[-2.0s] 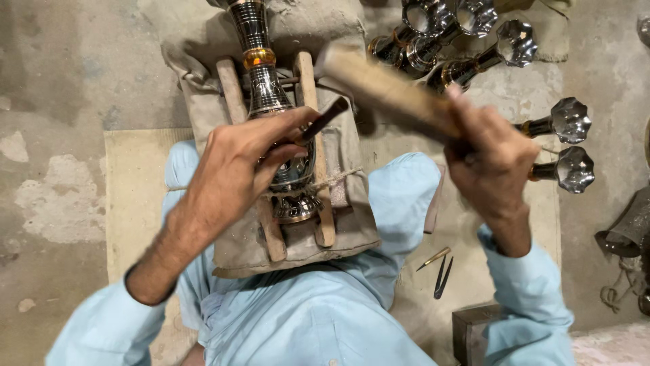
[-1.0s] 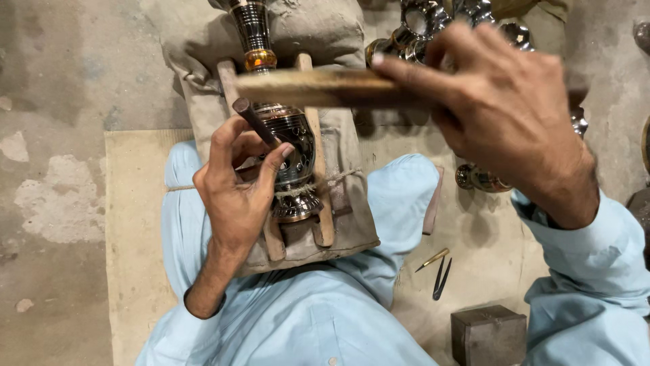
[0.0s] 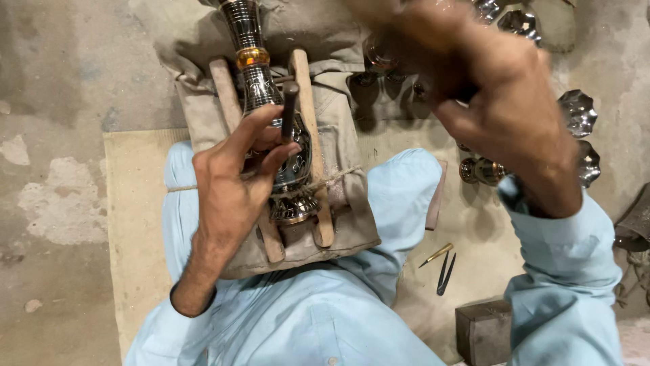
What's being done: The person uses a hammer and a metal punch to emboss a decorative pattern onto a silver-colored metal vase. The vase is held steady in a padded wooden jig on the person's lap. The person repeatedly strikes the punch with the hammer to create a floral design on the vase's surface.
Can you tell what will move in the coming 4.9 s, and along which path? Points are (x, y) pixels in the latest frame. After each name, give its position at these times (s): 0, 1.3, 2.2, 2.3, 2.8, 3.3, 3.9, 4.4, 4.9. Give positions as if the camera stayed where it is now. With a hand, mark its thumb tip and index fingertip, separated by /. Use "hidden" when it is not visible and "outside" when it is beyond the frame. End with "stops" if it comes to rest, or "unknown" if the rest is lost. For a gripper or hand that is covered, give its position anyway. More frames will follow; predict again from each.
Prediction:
wooden stick mallet: (411, 36) (404, 151) (426, 185) (404, 159) (405, 167) (411, 123) (439, 23) (384, 40) (385, 38)
dark metal punch: (288, 116) (323, 151) (341, 156) (343, 143) (339, 152) (327, 129) (271, 99) (250, 111) (258, 121)
left hand: (288, 146)/(275, 106) (302, 167)/(326, 132) (303, 165)/(341, 141) (307, 158)/(341, 132) (304, 154)/(345, 134) (301, 151)/(329, 114) (280, 133)/(259, 86) (279, 131)/(238, 96) (282, 132)/(243, 105)
right hand: (431, 68)/outside (422, 163)/(421, 137) (405, 183)/(422, 170) (401, 190)/(409, 166) (401, 177)/(415, 165) (420, 161)/(431, 133) (440, 63)/(428, 2) (428, 74)/(388, 3) (441, 31)/outside

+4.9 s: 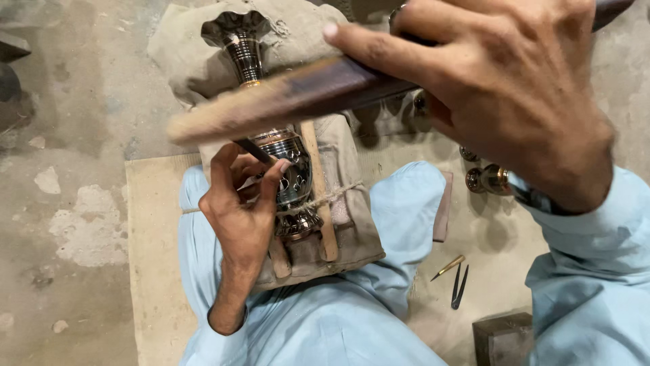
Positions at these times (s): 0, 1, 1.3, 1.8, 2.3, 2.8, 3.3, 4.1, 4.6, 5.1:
wooden stick mallet: (361, 79) (376, 82) (384, 76) (380, 165) (431, 168) (404, 172) (408, 119) (375, 89) (369, 86) (364, 78)
dark metal punch: (258, 153) (280, 134) (289, 140) (322, 140) (339, 166) (340, 161) (322, 137) (287, 127) (260, 146) (251, 140)
left hand: (280, 161)/(244, 139) (288, 166)/(271, 130) (292, 172)/(283, 132) (302, 168)/(320, 130) (307, 180)/(340, 155) (308, 173)/(338, 148) (302, 164)/(317, 126) (283, 157)/(275, 118) (275, 164)/(249, 135) (276, 164)/(243, 136)
right hand: (410, 70)/(356, 30) (413, 87)/(395, 48) (416, 110)/(407, 67) (403, 179)/(385, 142) (408, 194)/(428, 168) (412, 194)/(422, 173) (422, 148)/(423, 118) (425, 98)/(403, 56) (414, 84)/(379, 47) (409, 79)/(364, 40)

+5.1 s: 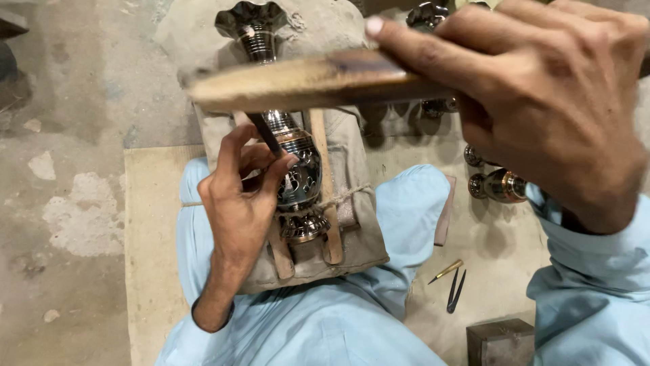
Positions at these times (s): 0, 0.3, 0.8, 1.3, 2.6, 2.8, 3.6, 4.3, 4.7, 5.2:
wooden stick mallet: (391, 75) (419, 81) (431, 140) (479, 184) (423, 217) (424, 216) (442, 123) (415, 78) (418, 18) (373, 57)
dark metal punch: (266, 133) (284, 124) (342, 143) (355, 163) (360, 190) (361, 191) (334, 143) (307, 118) (283, 110) (290, 115)
left hand: (290, 159)/(258, 128) (296, 157)/(278, 118) (316, 171)/(338, 132) (309, 173)/(354, 152) (331, 182)/(370, 174) (327, 178)/(372, 171) (308, 166)/(329, 131) (302, 158)/(297, 111) (292, 153)/(271, 110) (295, 155)/(282, 110)
right hand: (438, 78)/(396, 35) (465, 102)/(437, 53) (429, 172)/(440, 144) (432, 191)/(455, 178) (416, 212)/(430, 207) (423, 213)/(438, 204) (441, 168)/(456, 131) (447, 103)/(433, 40) (430, 57)/(395, 4) (429, 94)/(386, 18)

